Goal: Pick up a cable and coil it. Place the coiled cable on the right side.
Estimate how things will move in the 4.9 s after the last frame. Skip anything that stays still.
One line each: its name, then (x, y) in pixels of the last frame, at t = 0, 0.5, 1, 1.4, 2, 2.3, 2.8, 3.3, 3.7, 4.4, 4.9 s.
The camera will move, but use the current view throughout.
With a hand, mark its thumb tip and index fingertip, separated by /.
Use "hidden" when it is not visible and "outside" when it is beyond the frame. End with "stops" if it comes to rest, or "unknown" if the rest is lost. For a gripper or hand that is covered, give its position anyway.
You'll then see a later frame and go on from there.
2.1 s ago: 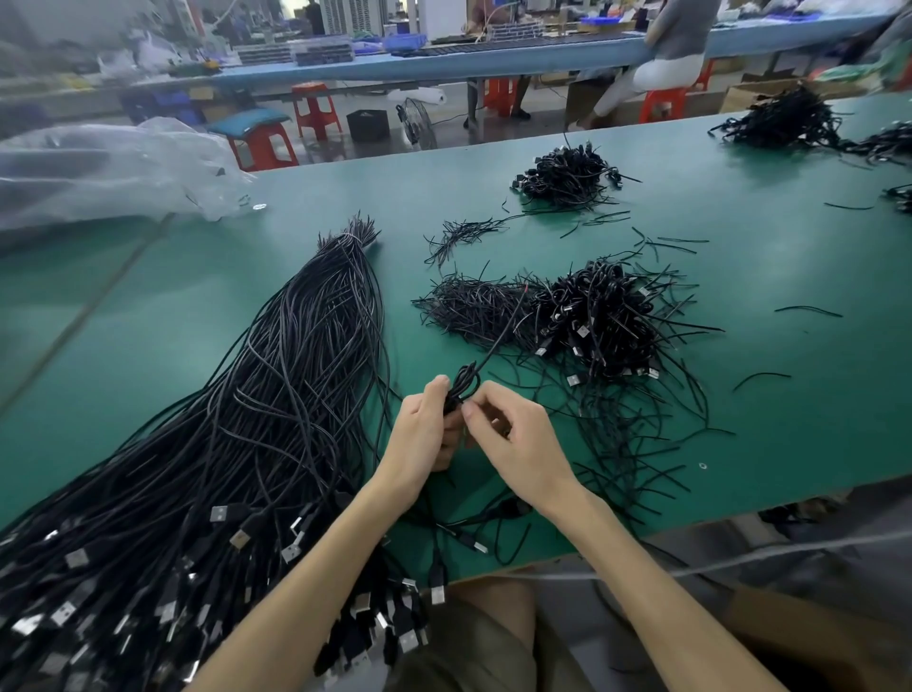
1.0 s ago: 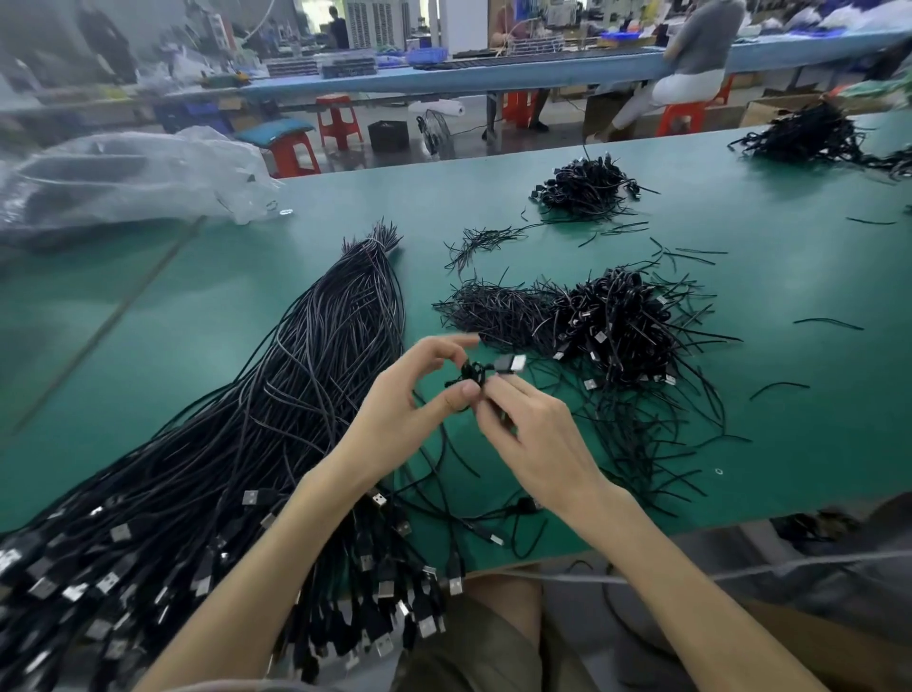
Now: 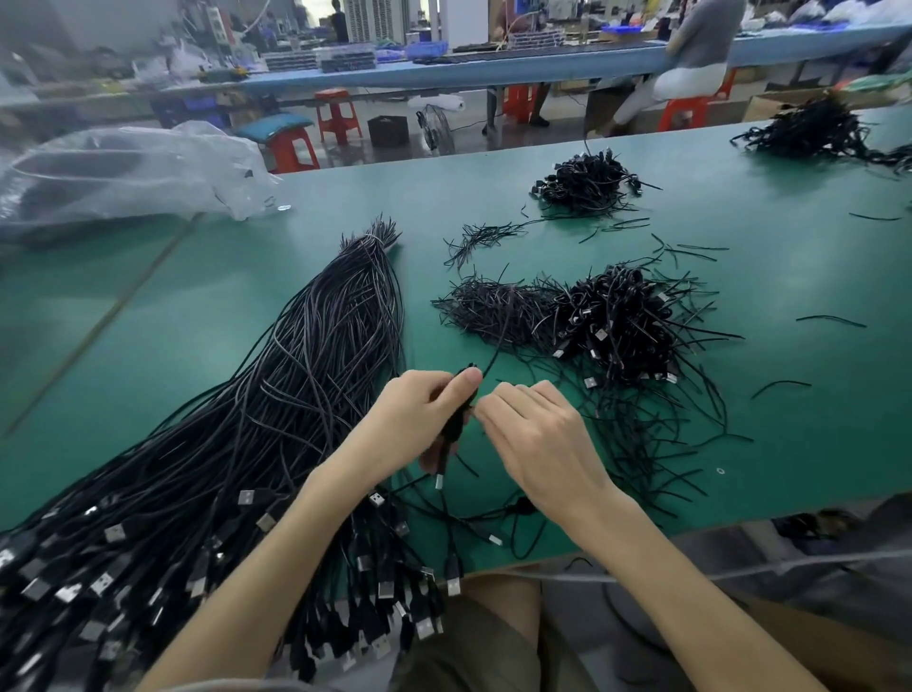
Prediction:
black USB cable: (456, 418) (486, 399) (465, 415) (509, 358) (607, 291) hidden hidden hidden hidden hidden hidden
black USB cable: hidden hidden hidden hidden hidden hidden (450, 365) (499, 362) (444, 329) (444, 381) (442, 417)
left hand: (478, 370)/(449, 422) (477, 407)/(495, 385) (485, 382)/(447, 430) (463, 372)/(473, 392) (373, 383)/(345, 376) (363, 381)/(346, 369) (470, 361)/(482, 358) (436, 361)/(438, 377) (419, 353)/(430, 322) (413, 331)/(456, 357) (457, 369)/(427, 442)
right hand: (485, 400)/(489, 417) (508, 402)/(505, 411) (492, 403)/(493, 415) (516, 366)/(520, 363) (617, 327)/(602, 282) (633, 323)/(615, 281) (473, 386)/(443, 323) (581, 366)/(558, 373) (551, 381)/(551, 356) (456, 402)/(458, 443) (460, 423)/(497, 461)

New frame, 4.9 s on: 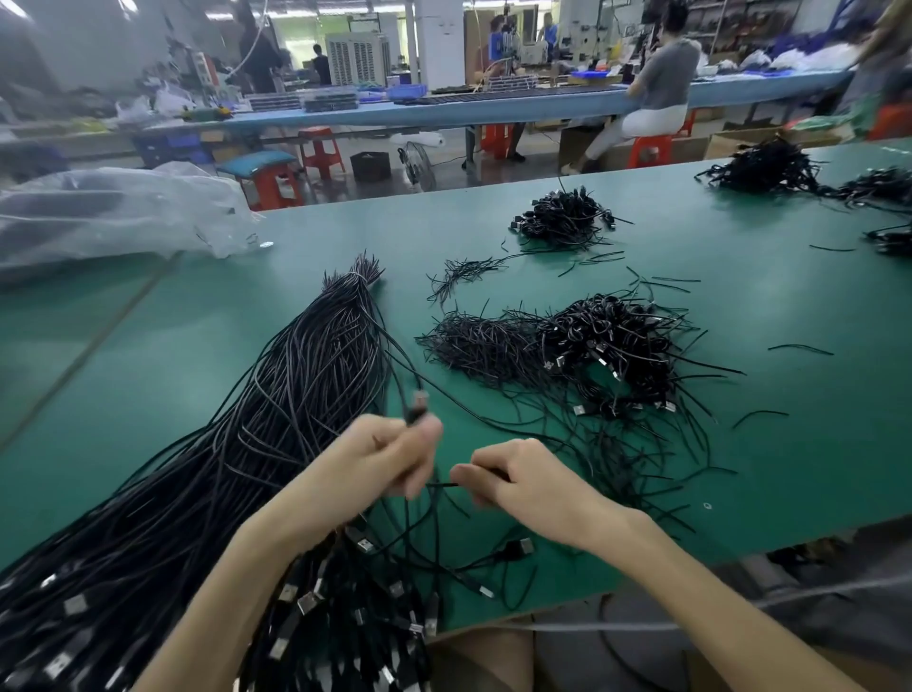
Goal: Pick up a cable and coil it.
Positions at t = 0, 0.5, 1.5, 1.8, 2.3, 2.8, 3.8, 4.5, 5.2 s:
black USB cable: (428, 464) (413, 427) (382, 424) (410, 409) (426, 412) (431, 442) (431, 459) (436, 453) (441, 423)
left hand: (442, 417)/(412, 493) (406, 397)/(457, 393) (338, 360)/(351, 405) (420, 409)/(445, 427) (378, 382)/(406, 408) (435, 444)/(447, 463) (424, 441)/(422, 453) (425, 452)/(412, 493) (433, 433)/(441, 462)
right hand: (446, 468)/(485, 506) (422, 435)/(431, 476) (442, 447)/(445, 476) (438, 393)/(442, 432) (415, 455)/(425, 444) (415, 480)/(409, 451) (448, 470)/(442, 448) (464, 456)/(458, 414) (513, 433)/(516, 440)

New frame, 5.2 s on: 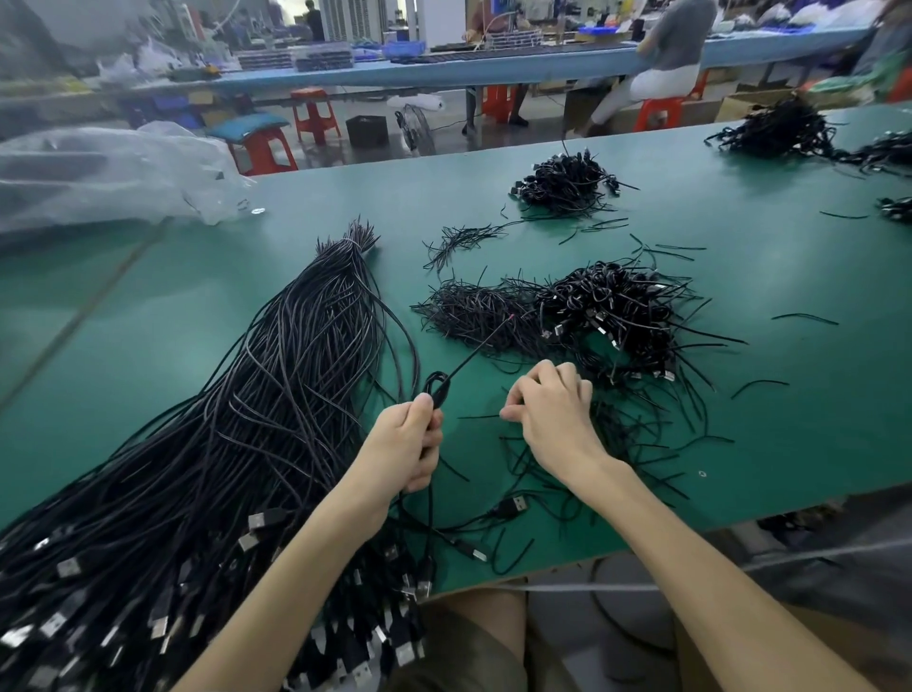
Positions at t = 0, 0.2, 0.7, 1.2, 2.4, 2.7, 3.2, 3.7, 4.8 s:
black USB cable: (435, 391) (430, 398) (458, 394) (468, 412) (446, 426) (446, 433) (446, 426) (440, 425) (463, 393)
short black twist tie: (493, 417) (497, 381) (472, 413) hidden hidden hidden hidden hidden hidden
left hand: (427, 401)/(434, 430) (423, 406)/(432, 435) (457, 395)/(451, 435) (458, 402)/(435, 451) (424, 413)/(411, 456) (424, 423)/(418, 462) (439, 402)/(458, 471) (446, 473)/(461, 391) (454, 388)/(463, 386)
right hand: (509, 402)/(512, 409) (514, 383)/(516, 395) (469, 411)/(473, 421) (448, 439)/(450, 379) (435, 443)/(434, 438) (431, 448)/(440, 448) (458, 426)/(464, 448) (468, 414)/(472, 427) (469, 404)/(470, 428)

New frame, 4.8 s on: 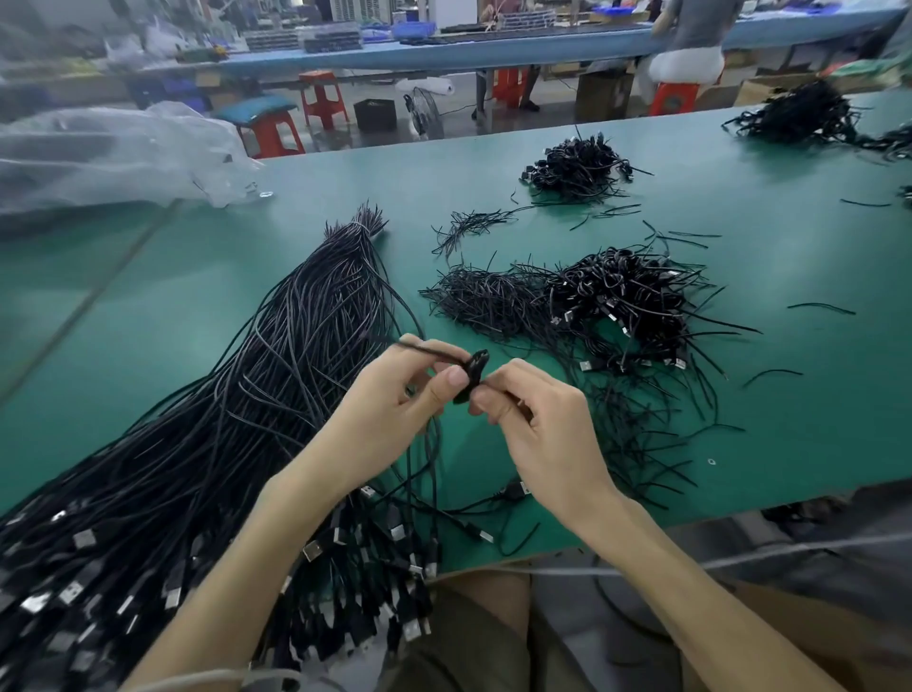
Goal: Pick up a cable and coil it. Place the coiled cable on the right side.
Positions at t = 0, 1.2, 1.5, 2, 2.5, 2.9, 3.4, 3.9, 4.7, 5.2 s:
black USB cable: (472, 375) (464, 393) (452, 423) (502, 369) (611, 297) hidden hidden hidden hidden hidden
black USB cable: hidden hidden hidden hidden hidden (428, 397) (462, 409) (497, 382) (453, 441) (437, 389)
left hand: (463, 370)/(472, 368) (481, 367)/(438, 410) (482, 366)/(444, 437) (463, 372)/(483, 369) (423, 412)/(396, 433) (455, 386)/(427, 410) (434, 387)/(426, 421) (420, 394)/(422, 430) (410, 371)/(400, 439) (443, 371)/(479, 364)
right hand: (477, 387)/(479, 411) (489, 382)/(491, 411) (483, 389)/(489, 415) (496, 381)/(494, 363) (579, 319)/(636, 280) (504, 385)/(484, 334) (494, 394)/(494, 419) (610, 314)/(583, 340) (505, 410)/(529, 454) (456, 389)/(463, 437)

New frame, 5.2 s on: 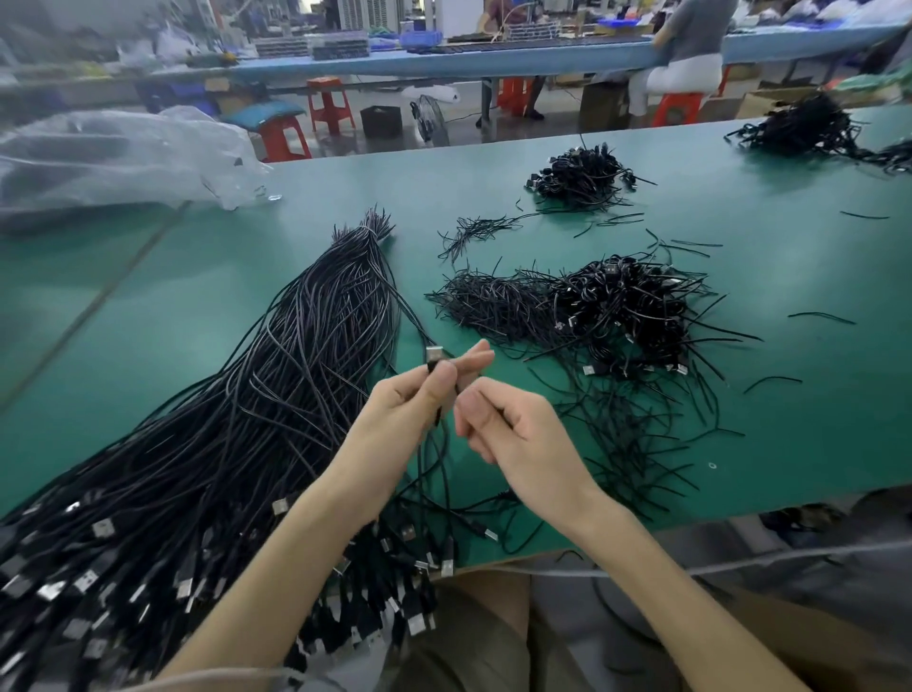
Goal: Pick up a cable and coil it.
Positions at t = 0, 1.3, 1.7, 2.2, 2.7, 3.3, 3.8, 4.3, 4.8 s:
black USB cable: (445, 388) (435, 417) (423, 389) (415, 391) (437, 385) (477, 388) (467, 429) (408, 374) (431, 377)
left hand: (451, 371)/(485, 365) (449, 401)/(443, 451) (424, 374)/(444, 370) (383, 339)/(402, 375) (422, 358)/(453, 387) (475, 386)/(477, 400) (491, 435)/(468, 452) (398, 371)/(395, 418) (422, 378)/(431, 412)
right hand: (464, 389)/(469, 435) (454, 408)/(468, 442) (454, 379)/(462, 419) (424, 407)/(441, 430) (436, 413)/(428, 355) (492, 404)/(488, 407) (503, 435)/(482, 442) (545, 381)/(554, 356) (501, 436)/(517, 443)

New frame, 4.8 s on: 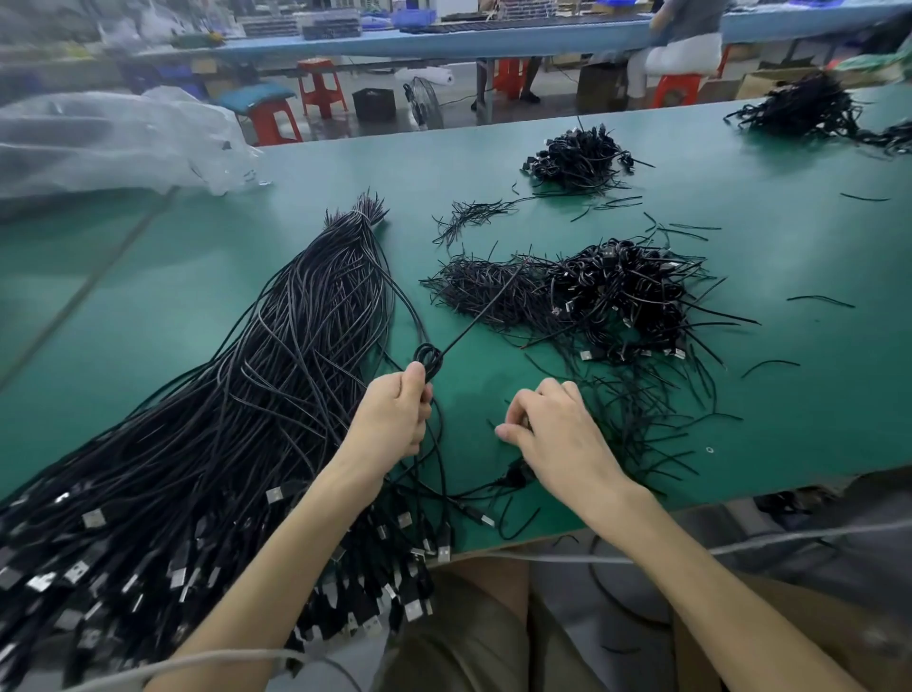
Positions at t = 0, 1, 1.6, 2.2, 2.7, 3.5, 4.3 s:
black USB cable: (426, 364) (462, 372) (471, 374) (468, 380) (484, 390) (472, 393) (481, 385)
short black twist tie: (497, 428) (488, 351) (456, 361) hidden hidden hidden hidden
left hand: (416, 364)/(426, 399) (451, 368)/(458, 409) (459, 372)/(459, 418) (453, 370)/(450, 419) (464, 381)/(451, 429) (450, 374)/(444, 439) (494, 415)/(482, 379)
right hand: (497, 423)/(513, 430) (498, 358)/(494, 334) (472, 375)/(493, 371) (477, 392)/(502, 388) (467, 400)/(453, 363) (475, 415)/(473, 408) (493, 397)/(499, 400)

